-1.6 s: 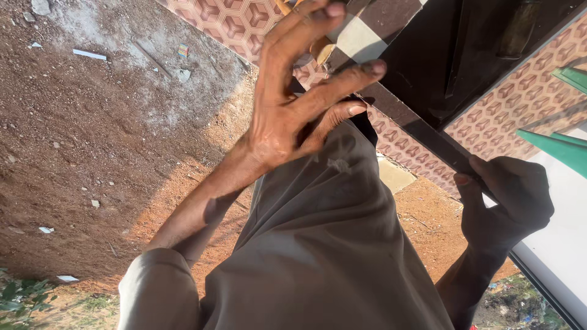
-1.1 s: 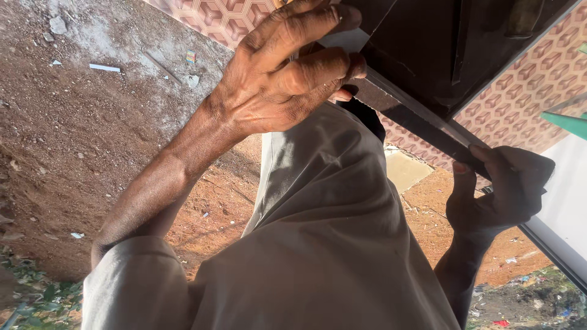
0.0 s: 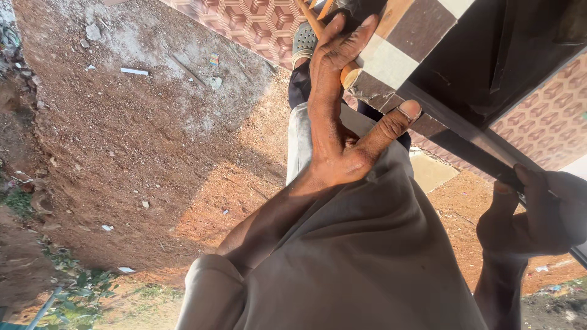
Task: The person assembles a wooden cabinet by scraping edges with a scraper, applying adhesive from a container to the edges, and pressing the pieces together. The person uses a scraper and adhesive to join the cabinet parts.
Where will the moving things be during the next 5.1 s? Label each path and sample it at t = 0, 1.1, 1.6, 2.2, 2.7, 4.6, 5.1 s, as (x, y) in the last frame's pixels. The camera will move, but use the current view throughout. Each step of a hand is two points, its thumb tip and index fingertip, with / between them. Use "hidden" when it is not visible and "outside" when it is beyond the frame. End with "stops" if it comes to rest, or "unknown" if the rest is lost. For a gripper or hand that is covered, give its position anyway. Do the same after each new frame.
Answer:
thin laminate edge strip: (463, 149) (388, 144) (318, 124) (329, 137) (386, 144) (423, 100) (437, 115)
left hand: (408, 112)/(364, 45) (329, 79)/(316, 44) (241, 73)/(259, 44) (320, 87)/(302, 21) (357, 112)/(352, 89) (481, 158)/(489, 150) (476, 149)/(476, 153)
right hand: (506, 187)/(519, 176) (487, 166)/(510, 161) (519, 187)/(544, 184) (515, 189)/(530, 182) (550, 191)/(561, 189) unknown

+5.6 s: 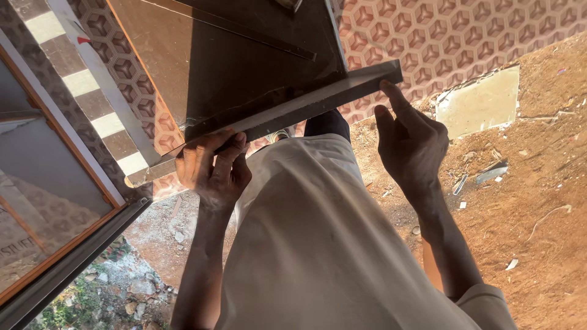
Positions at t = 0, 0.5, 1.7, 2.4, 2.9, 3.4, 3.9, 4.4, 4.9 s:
thin laminate edge strip: (298, 110) (351, 82) outside stops
left hand: (244, 136)/(244, 139) (245, 143)/(243, 135) outside outside outside outside outside outside outside
right hand: (379, 108)/(389, 81) (399, 88)/(393, 81) outside outside unknown

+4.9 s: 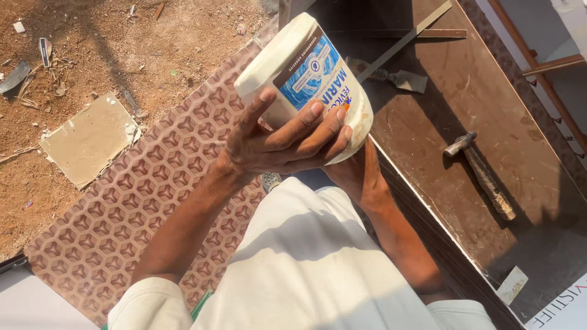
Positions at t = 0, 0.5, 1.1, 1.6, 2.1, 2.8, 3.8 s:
white adhesive jar: (305, 90) outside outside outside outside outside outside
white rectangular scraper card: (512, 285) (512, 285) (512, 285) (512, 285) (512, 285) (512, 285) (562, 316)
left hand: (332, 130)/(343, 126) outside outside outside outside outside (536, 288)/(569, 261)
right hand: (325, 135)/(325, 117) (292, 28)/outside outside outside outside outside outside

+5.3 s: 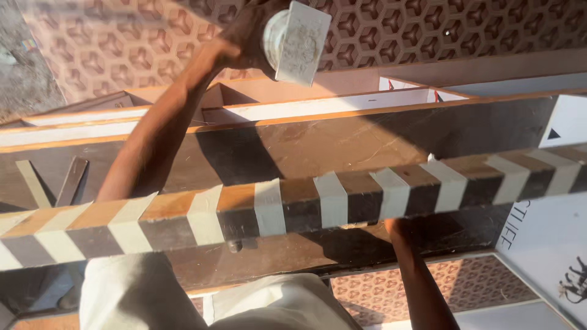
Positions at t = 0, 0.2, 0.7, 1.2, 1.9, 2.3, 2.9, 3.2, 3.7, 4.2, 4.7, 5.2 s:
white adhesive jar: (275, 39) (279, 61) (278, 99) (269, 117) hidden hidden hidden hidden hidden hidden hidden hidden
white rectangular scraper card: (304, 44) (299, 65) (291, 108) (279, 124) hidden hidden hidden hidden hidden hidden hidden hidden
left hand: (267, 74)/(272, 13) (275, 86)/(294, 41) (262, 122)/(289, 90) (250, 128)/(285, 105) (279, 101)/(301, 84) (248, 89)/(254, 64) outside outside outside outside outside outside
right hand: (403, 177)/(430, 166) (402, 167)/(428, 156) (398, 167)/(424, 155) (401, 167)/(427, 154) (405, 161)/(434, 155) (401, 173)/(434, 166) (198, 283)/(190, 270) outside outside outside outside outside

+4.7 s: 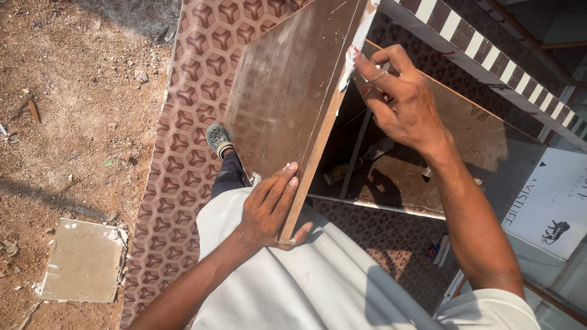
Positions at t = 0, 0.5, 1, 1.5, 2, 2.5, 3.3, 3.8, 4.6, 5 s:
left hand: (311, 219)/(295, 177) (310, 219)/(295, 178) (311, 221)/(297, 179) (316, 234)/(292, 181) (280, 242)/(256, 199) (276, 234)/(268, 223) (277, 226)/(271, 213) stops
right hand: (373, 89)/(349, 54) (385, 49)/outside (351, 111)/(363, 47) (378, 104)/(371, 55) (321, 179)/(320, 130) (350, 175)/(333, 146) (336, 226)/(303, 226) (322, 218)/(282, 236) (329, 250)/(299, 244) (332, 248)/(312, 234)

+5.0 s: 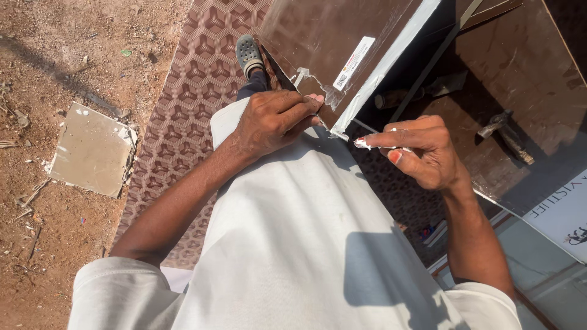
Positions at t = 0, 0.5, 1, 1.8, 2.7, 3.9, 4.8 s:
left hand: (319, 122)/(319, 103) (311, 133)/(317, 107) (202, 88)/(196, 63) outside outside outside outside

